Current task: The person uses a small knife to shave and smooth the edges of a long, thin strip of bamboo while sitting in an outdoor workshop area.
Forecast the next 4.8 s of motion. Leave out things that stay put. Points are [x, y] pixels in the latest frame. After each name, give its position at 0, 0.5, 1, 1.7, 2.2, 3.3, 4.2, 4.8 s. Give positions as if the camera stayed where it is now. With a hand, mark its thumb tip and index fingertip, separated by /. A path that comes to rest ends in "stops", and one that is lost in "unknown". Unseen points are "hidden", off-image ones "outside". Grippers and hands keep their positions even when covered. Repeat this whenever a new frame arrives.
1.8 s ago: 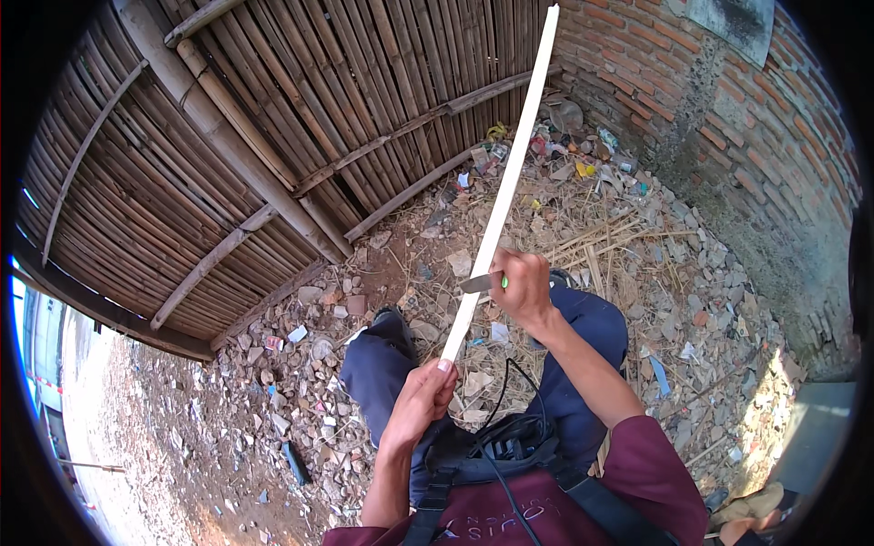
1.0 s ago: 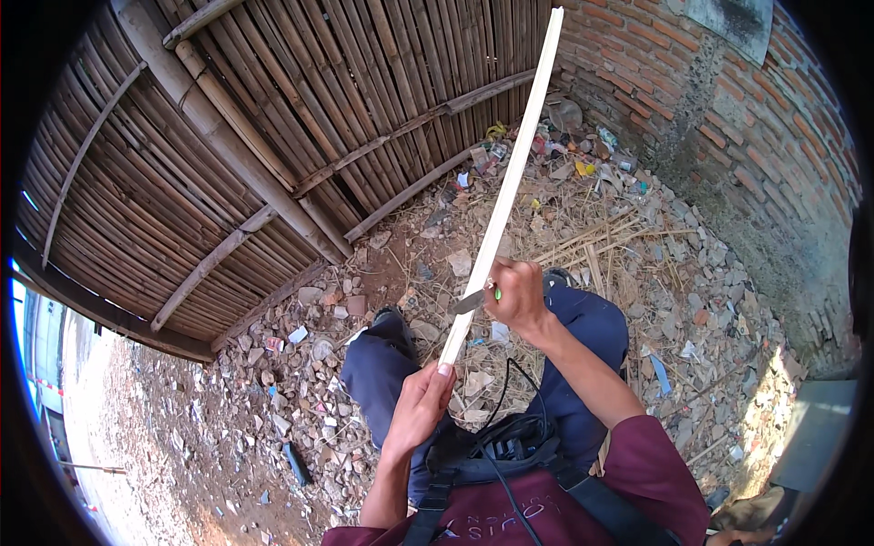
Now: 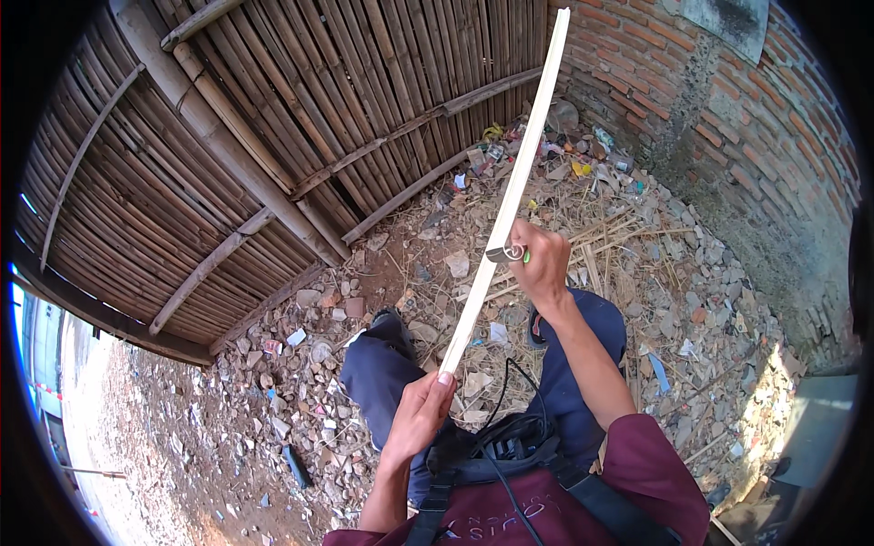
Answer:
long pale bamboo strip: [505, 218] [505, 236] [510, 243] [526, 279] [491, 258] [484, 261] [459, 267] [484, 265]
small green-handled knife: [513, 254] [538, 224] [529, 242] [576, 202] [550, 214] [522, 235] [475, 266] [491, 286]
left hand: [446, 374]/[444, 400] [441, 386]/[443, 415] [444, 389]/[444, 415] [441, 416]/[438, 441] [426, 393]/[429, 417] [454, 308]/[462, 326] [442, 305]/[452, 331] [469, 316]/[466, 337]
right hand: [513, 238]/[517, 242] [541, 214]/[543, 222] [533, 225]/[534, 228] [576, 200]/[569, 203] [523, 220]/[501, 219] [513, 255]/[512, 229] [481, 279]/[485, 263] [497, 276]/[493, 270]

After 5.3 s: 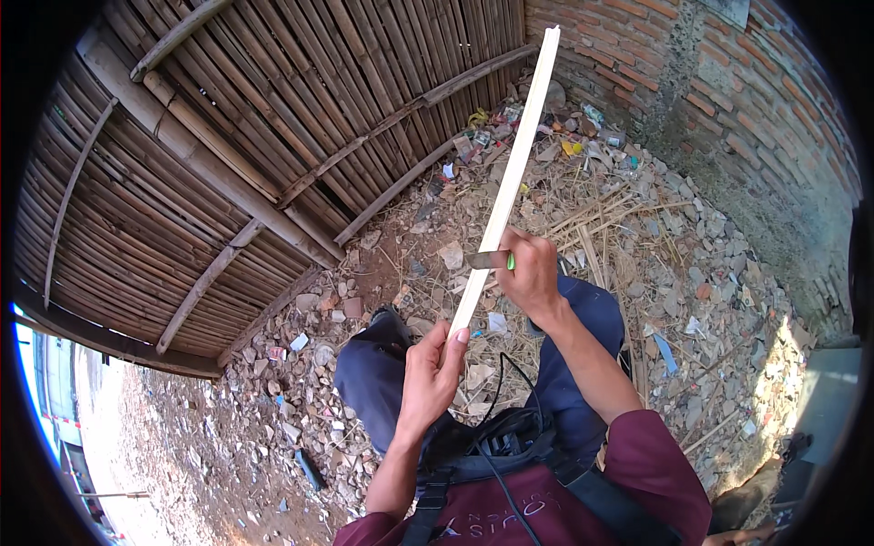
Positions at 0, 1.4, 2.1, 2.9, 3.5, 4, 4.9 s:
long pale bamboo strip: [483, 265] [483, 271] [485, 280] [494, 283] [497, 288] [492, 299] [501, 296]
small green-handled knife: [497, 259] [507, 247] [511, 249] [528, 235] [540, 220] [555, 197] [580, 155]
left hand: [462, 330]/[459, 352] [460, 360]/[456, 381] [457, 372]/[449, 391] [452, 384]/[442, 402] [450, 395]/[444, 414] [437, 415]/[434, 434] [432, 427]/[431, 444]
right hand: [493, 249]/[498, 249] [505, 227]/[503, 234] [512, 227]/[513, 230] [526, 217]/[528, 223] [537, 210]/[539, 216] [554, 191]/[550, 199] [571, 150]/[570, 153]

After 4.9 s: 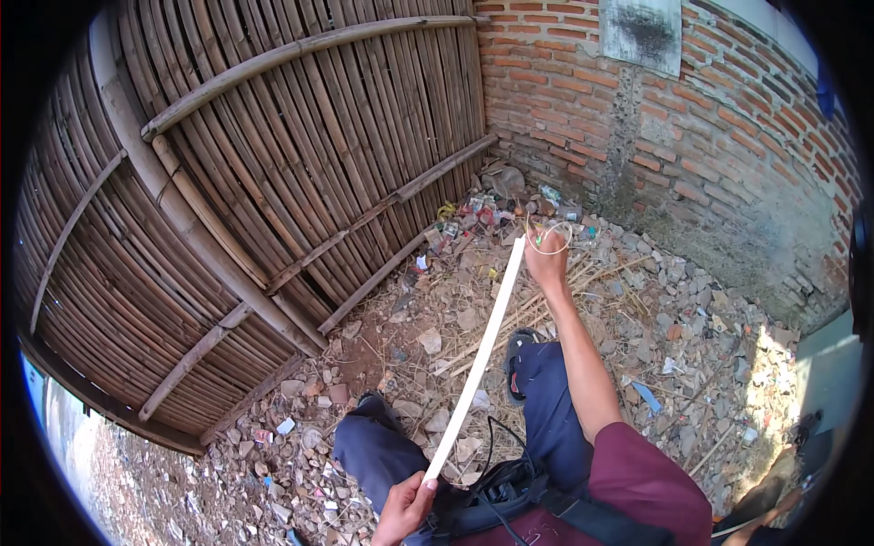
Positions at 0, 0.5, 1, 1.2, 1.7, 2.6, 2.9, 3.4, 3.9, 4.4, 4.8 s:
long pale bamboo strip: [481, 362] [432, 329] [432, 305] [420, 330] [397, 370] [360, 370] [360, 371] [367, 370] [372, 367] [365, 370] [378, 360]
small green-handled knife: [535, 236] [538, 285] [524, 247] [546, 280] [542, 323] [536, 369] [560, 347] [540, 344] [514, 373] [518, 379] [539, 383]
left hand: [434, 481]/[435, 497] [396, 430]/[396, 449] [414, 356]/[411, 378] [413, 357]/[412, 378] [395, 378]/[389, 389] [359, 396]/[360, 414] [360, 395]/[361, 414] [367, 391]/[367, 411] [371, 386]/[373, 405] [362, 388]/[365, 408] [374, 384]/[376, 401]
right hand: [527, 233]/[527, 236] [532, 298]/[533, 304] [517, 253]/[505, 256] [536, 289]/[533, 292] [569, 355]/[574, 361] [533, 376]/[538, 370] [562, 356]/[566, 351] [540, 343]/[537, 340] [529, 375]/[530, 365] [532, 387]/[526, 376] [551, 388]/[547, 374]

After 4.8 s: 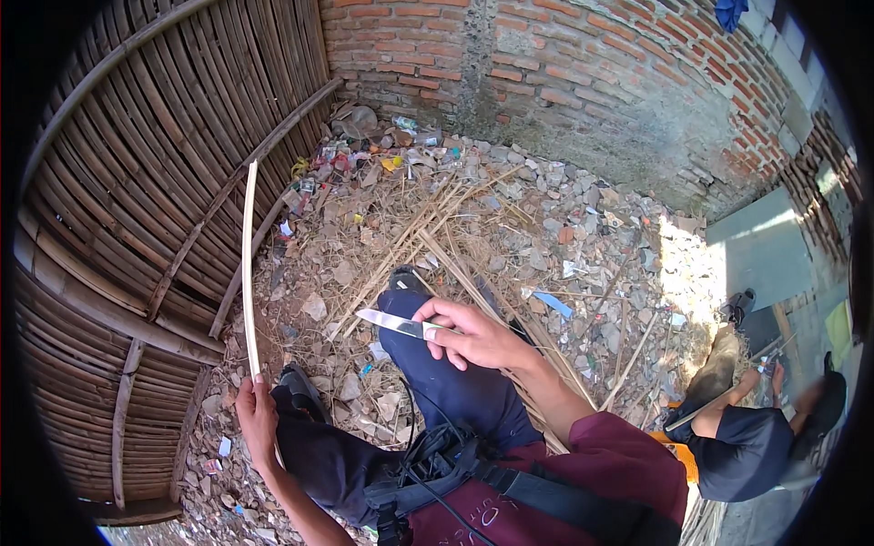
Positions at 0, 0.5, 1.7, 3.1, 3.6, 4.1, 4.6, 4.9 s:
long pale bamboo strip: [253, 348] [284, 295] [289, 281] [296, 287] [296, 294] [299, 318] [301, 310] [307, 318]
small green-handled knife: [418, 329] [336, 217] [310, 248] [308, 255] [309, 227] [345, 199] [309, 205] [311, 235]
left hand: [258, 376]/[267, 393] [288, 321]/[297, 342] [291, 281]/[306, 282] [301, 298]/[317, 311] [305, 307]/[317, 321] [309, 358]/[325, 369] [298, 310]/[305, 315] [303, 283]/[315, 292]
right hand: [433, 332]/[424, 316] [350, 237]/[351, 211] [327, 243]/[322, 240] [323, 248]/[318, 246] [324, 223]/[319, 225] [338, 209]/[329, 216] [295, 230]/[301, 242] [299, 242]/[313, 249]

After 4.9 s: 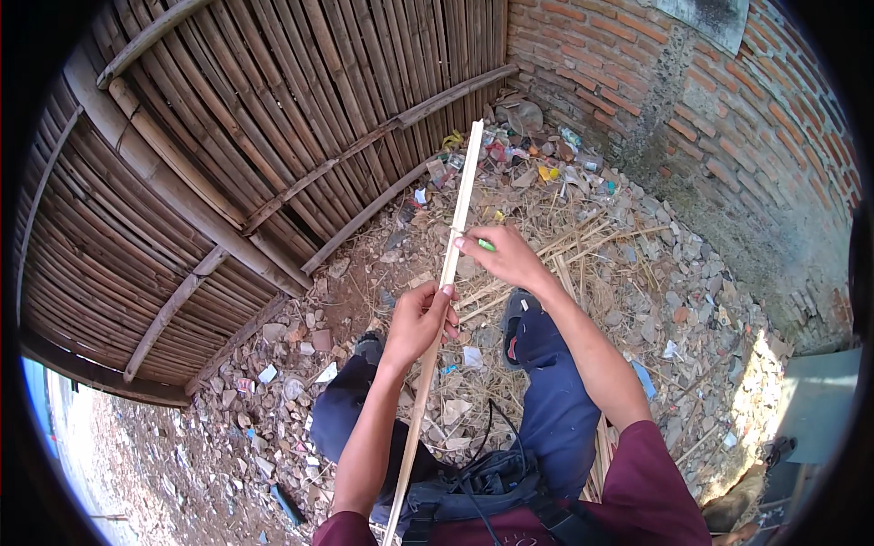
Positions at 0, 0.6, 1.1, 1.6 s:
small green-handled knife: [472, 239] [460, 259] [469, 238] [479, 222]
left hand: [449, 289]/[456, 301] [432, 295]/[445, 300] [446, 308]/[454, 304] [445, 371]/[442, 374]
right hand: [459, 243]/[468, 252] [464, 272]/[467, 251] [451, 257]/[460, 268] [462, 245]/[467, 250]

